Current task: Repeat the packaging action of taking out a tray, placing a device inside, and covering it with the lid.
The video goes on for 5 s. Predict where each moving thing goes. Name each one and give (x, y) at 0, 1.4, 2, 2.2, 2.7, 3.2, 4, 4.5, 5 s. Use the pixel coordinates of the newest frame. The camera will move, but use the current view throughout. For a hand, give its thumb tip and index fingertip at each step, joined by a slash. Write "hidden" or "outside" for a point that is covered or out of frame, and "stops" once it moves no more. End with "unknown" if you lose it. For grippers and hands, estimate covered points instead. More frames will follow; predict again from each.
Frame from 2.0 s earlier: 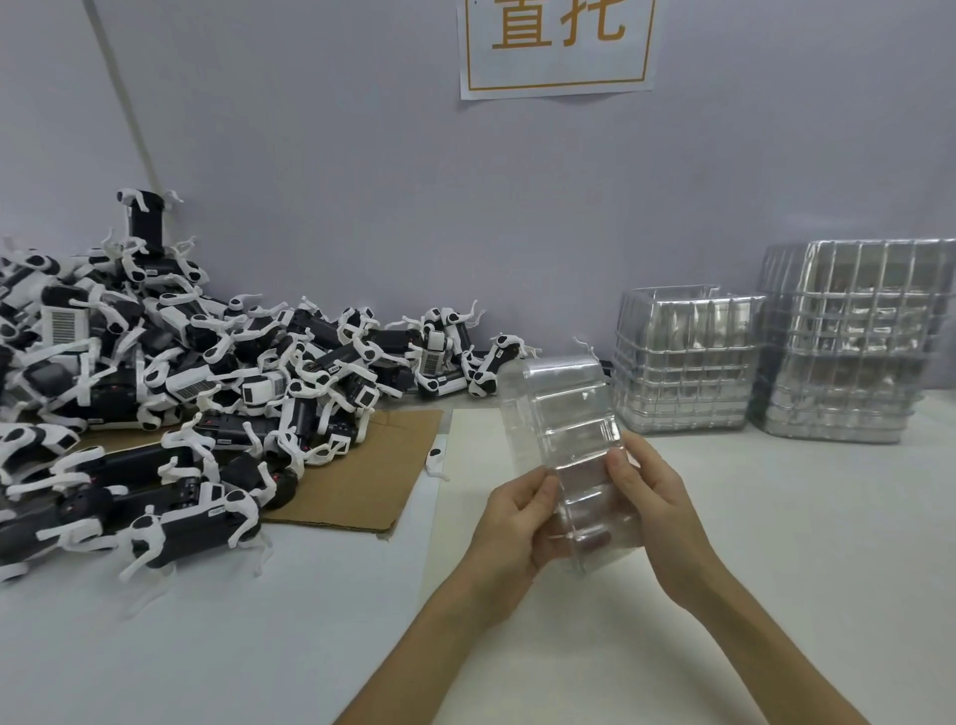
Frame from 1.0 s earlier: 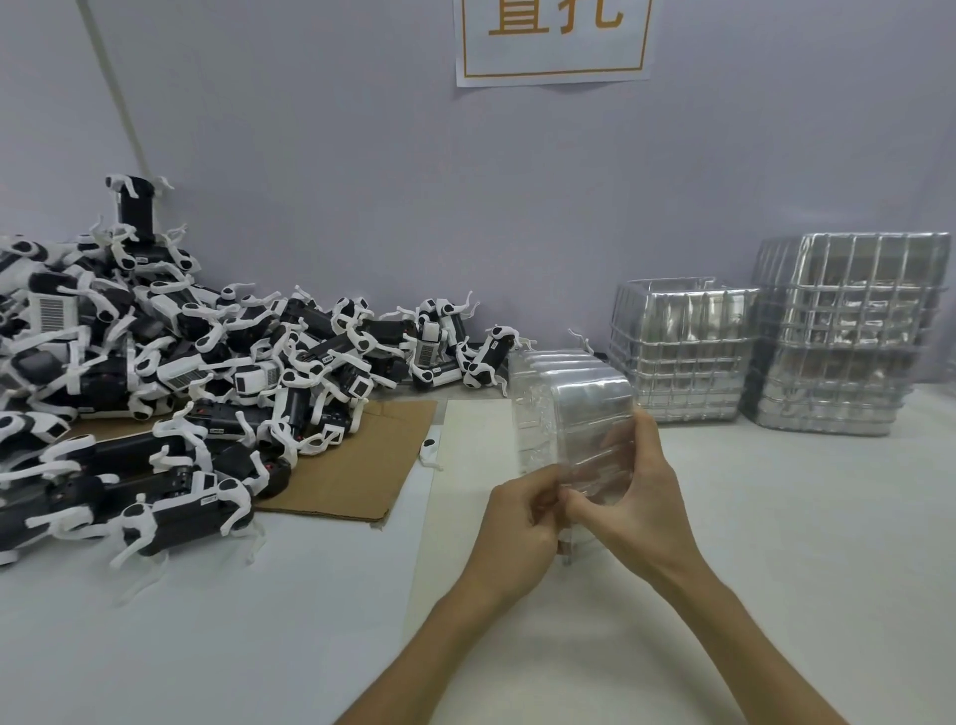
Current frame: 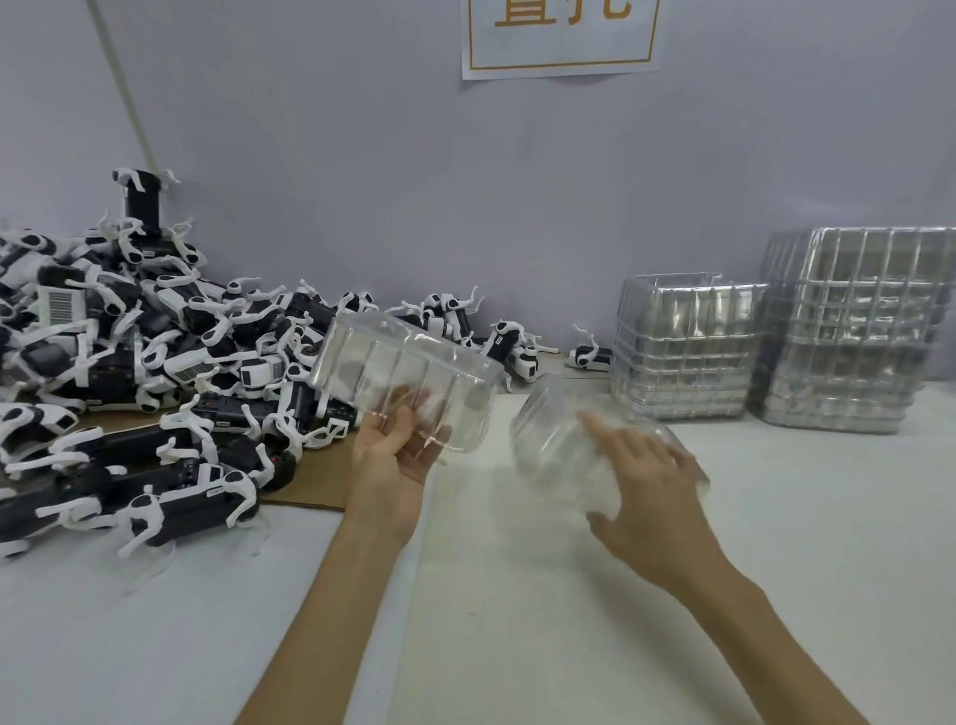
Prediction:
clear plastic tray: (406, 380) (583, 480) (584, 479) (580, 476) (555, 434) (545, 442) (546, 445) (553, 437) (542, 435)
clear plastic tray: (597, 445) (711, 259) (689, 288) (689, 299) stops
clear plastic tray: (406, 377) (583, 478) (584, 476) (580, 473) (557, 432) (551, 441) (552, 443) (558, 437) (546, 435)
left hand: (411, 408)/(409, 388) (541, 489)/(548, 465) (540, 489)/(540, 451) (530, 478)/(501, 433) (524, 469)/(520, 461) (539, 471)/(553, 464) (551, 470)/(557, 471) (550, 481)/(568, 476) (549, 482)/(561, 476)
right hand: (585, 517)/(578, 414) (722, 287)/(710, 239) (718, 260)/(717, 228) (598, 316)/(582, 313) (554, 464)/(559, 421) (560, 469)/(560, 428) (556, 475)/(559, 445) (553, 471)/(566, 450) (554, 473)/(551, 460)

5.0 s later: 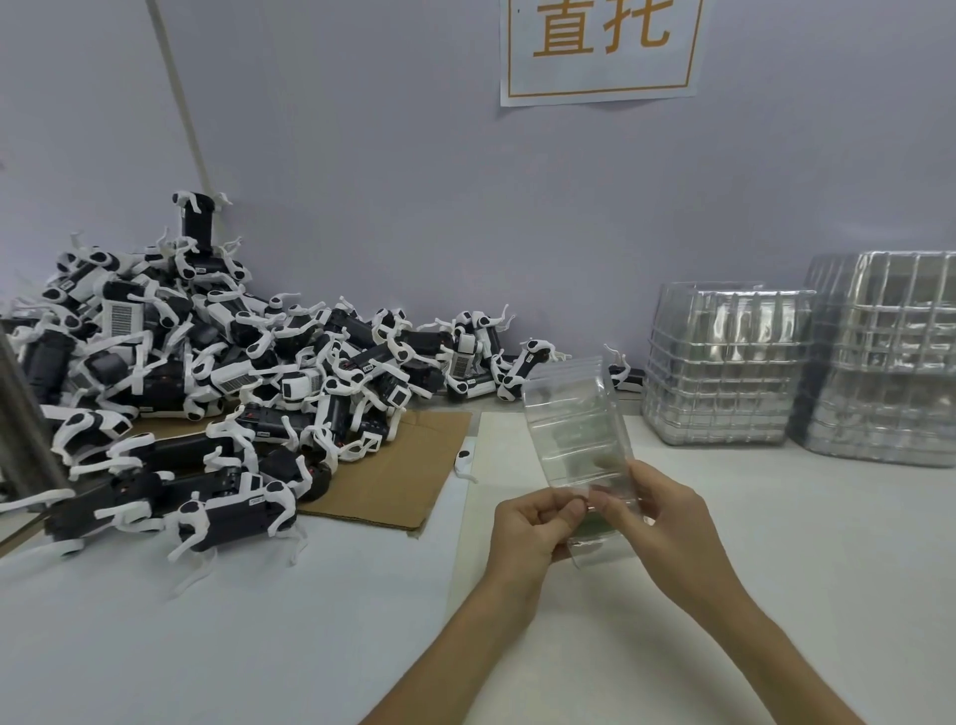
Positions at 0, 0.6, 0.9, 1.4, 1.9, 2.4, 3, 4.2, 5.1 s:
clear plastic tray: (578, 457) (580, 459) (590, 464) (589, 466) (594, 465) (588, 469) (592, 460) (581, 451) (511, 437)
clear plastic tray: (583, 457) (584, 459) (596, 464) (604, 465) (607, 465) (595, 469) (601, 460) (630, 449) (761, 210)
left hand: (585, 505)/(597, 499) (592, 507)/(598, 505) (585, 476)/(611, 478) (584, 470)/(619, 467) (574, 475)/(610, 471) (590, 494)/(604, 478) (564, 482)/(584, 489) (532, 468)/(554, 474) (459, 468)/(465, 472)
right hand: (590, 496)/(588, 483) (591, 502)/(592, 483) (610, 483)/(597, 460) (625, 473)/(600, 463) (627, 473)/(602, 461) (616, 490)/(597, 459) (620, 479)/(614, 465) (641, 461)/(635, 439) (787, 233)/(764, 203)

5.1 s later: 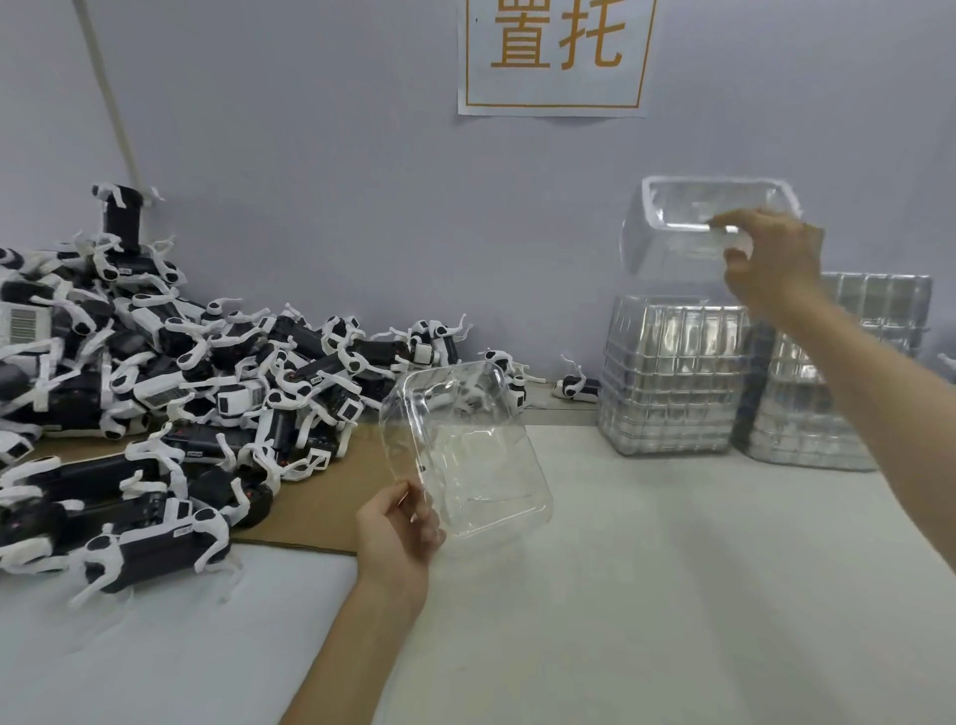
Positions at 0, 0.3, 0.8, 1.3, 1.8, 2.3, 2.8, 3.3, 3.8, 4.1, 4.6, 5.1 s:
clear plastic tray: (468, 453) (495, 462) (492, 460) (572, 528) (545, 539) (539, 542) (539, 542) (539, 542) (550, 564) (544, 573) (537, 565) (538, 549)
clear plastic tray: (708, 229) (680, 300) (686, 327) stops
black and white robot dog toy: hidden hidden hidden hidden (323, 434) (330, 419) (421, 371) (551, 417) (594, 441) (551, 494) (544, 524) (539, 513)
black and white robot dog toy: hidden hidden hidden hidden hidden hidden (402, 417) (427, 436) (456, 457) stops
left hand: (413, 487)/(419, 491) (435, 488)/(439, 493) (444, 490)/(450, 494) (502, 516)/(509, 508) (409, 470)/(405, 457) (372, 429)/(362, 417) (407, 357)/(410, 338) (507, 407)/(516, 391) (502, 519)/(501, 484) (492, 505)/(497, 488) (474, 513)/(485, 510) (473, 500)/(467, 487)
right hand: (731, 252)/(710, 223) (723, 300)/(710, 256) (544, 486)/(563, 456) (639, 440)/(618, 418) (624, 477)/(617, 473) (650, 476)/(640, 458) (648, 479)/(632, 466) (572, 474)/(619, 395) (609, 458)/(629, 427) (565, 496)/(572, 463) (570, 512)/(560, 497) (607, 472)/(592, 504)

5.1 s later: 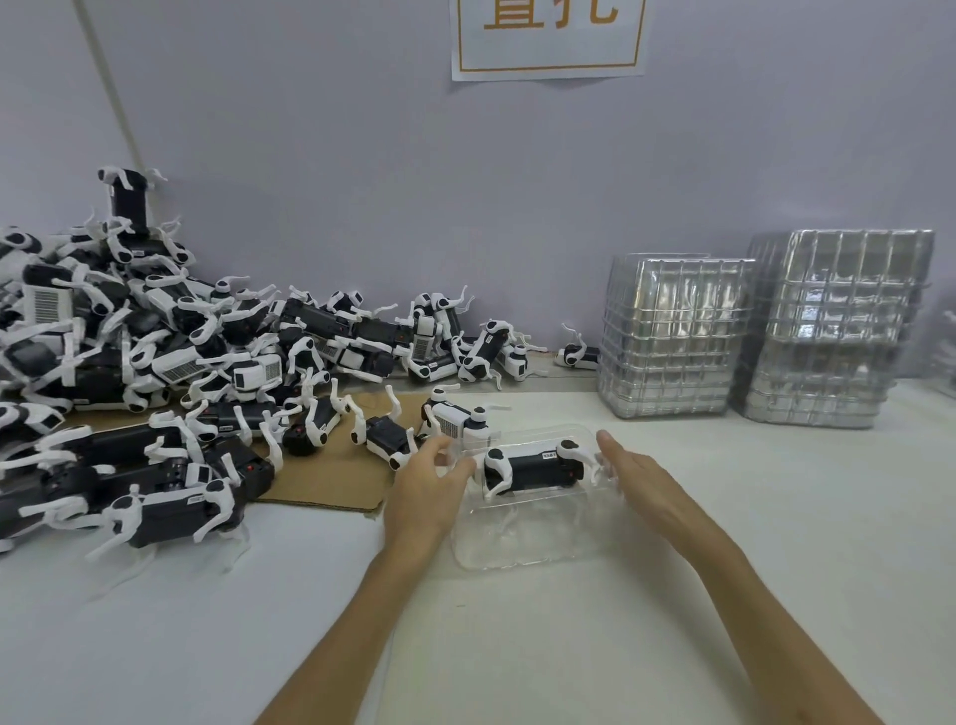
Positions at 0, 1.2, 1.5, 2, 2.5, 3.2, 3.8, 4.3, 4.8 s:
clear plastic tray: (535, 504) (523, 441) (524, 449) (528, 444) (518, 441) (549, 451) (550, 479) (601, 493) (916, 489)
black and white robot dog toy: (533, 468) (520, 429) (524, 434) (525, 431) (519, 427) (550, 438) (547, 458) (598, 470) (953, 489)
left hand: (472, 457)/(466, 447) (502, 468)/(446, 401) (509, 470)/(441, 402) (512, 469)/(447, 402) (514, 465)/(443, 405) (548, 477)/(472, 403) (514, 463)/(475, 428) (527, 467)/(533, 449) (428, 443)/(450, 440)
right hand: (599, 430)/(587, 462) (576, 434)/(587, 412) (569, 452)/(596, 418) (571, 431)/(619, 403) (535, 464)/(546, 445) (539, 467)/(558, 464) (585, 440)/(618, 397) (636, 427)/(633, 382) (581, 439)/(600, 424)

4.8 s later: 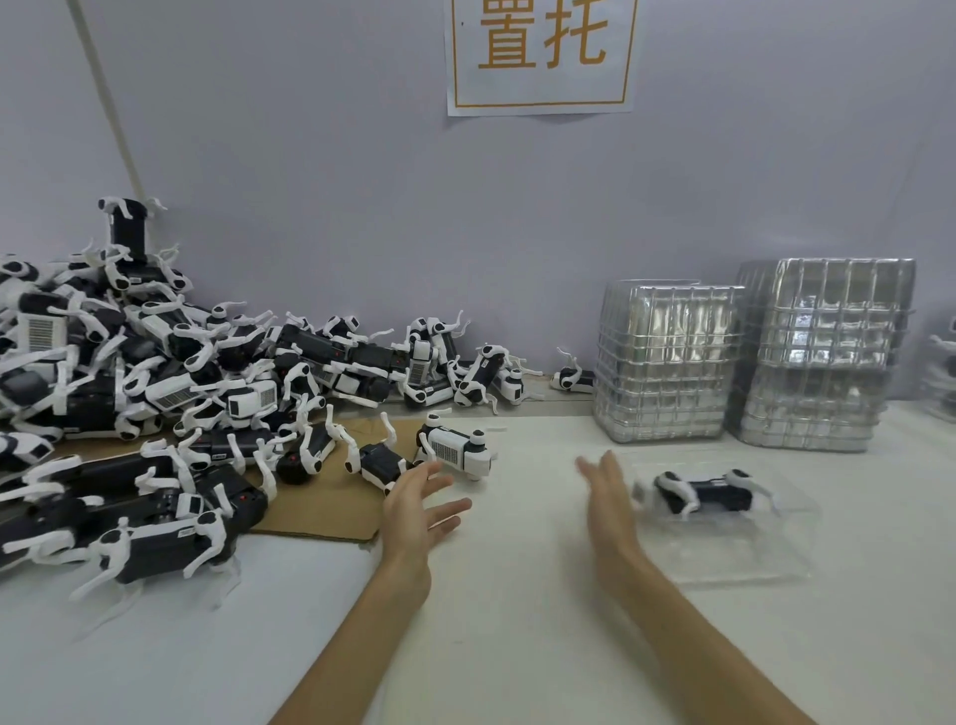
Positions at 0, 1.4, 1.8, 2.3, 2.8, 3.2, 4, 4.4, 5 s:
clear plastic tray: (672, 327) (661, 321) (664, 288) (581, 465) (573, 488) (550, 471) (527, 477) (528, 474) (515, 476)
clear plastic tray: (672, 317) (661, 313) (665, 282) (583, 461) (576, 484) (556, 467) (534, 473) stops
left hand: (425, 472)/(446, 468) (476, 502)/(505, 513) (486, 495)/(511, 512) (510, 498)/(499, 476) (492, 495)/(468, 474) (542, 499)/(557, 492) (516, 491)/(517, 499) (527, 488)/(505, 517) (530, 493)/(515, 512)
right hand: (578, 466)/(597, 450) (642, 338)/(630, 282) (655, 299)/(658, 240) (518, 455)/(492, 406) (550, 499)/(560, 475) (557, 484)/(561, 458) (536, 501)/(547, 486) (548, 487)/(551, 476) (550, 482)/(550, 466)

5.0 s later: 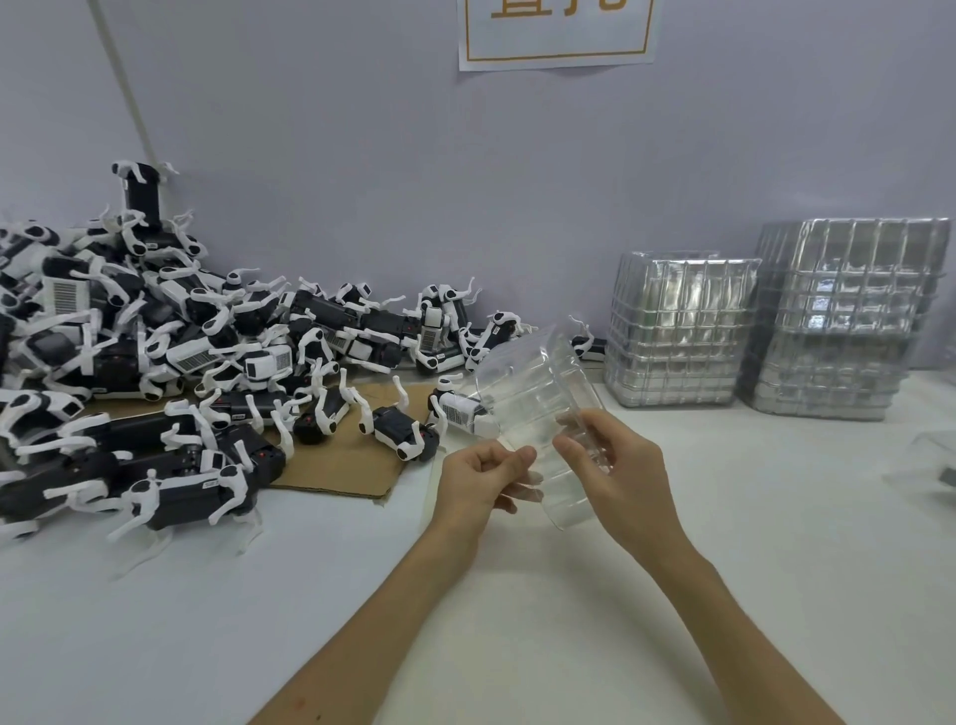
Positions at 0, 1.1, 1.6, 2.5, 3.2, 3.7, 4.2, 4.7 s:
clear plastic tray: (523, 433) (495, 437) (495, 437) (520, 471) (567, 465) (558, 508) stops
clear plastic tray: (547, 426) (645, 379) (664, 266) (674, 283) stops
black and white robot dog toy: (462, 410) (462, 410) (462, 410) (462, 410) (462, 410) (462, 410) (471, 390) (465, 349)
left hand: (537, 450)/(523, 470) (431, 398)/(449, 433) (419, 396)/(440, 437) (449, 437)/(458, 445) (460, 425)/(468, 428) (496, 463)/(491, 425) (481, 449)/(482, 429) (397, 387)/(438, 379)
right hand: (557, 441)/(558, 425) (652, 449)/(640, 413) (677, 301)/(662, 250) (527, 418)/(503, 406) (570, 456)/(574, 452) (513, 403)/(522, 402) (489, 376)/(498, 393) (491, 296)/(479, 306)

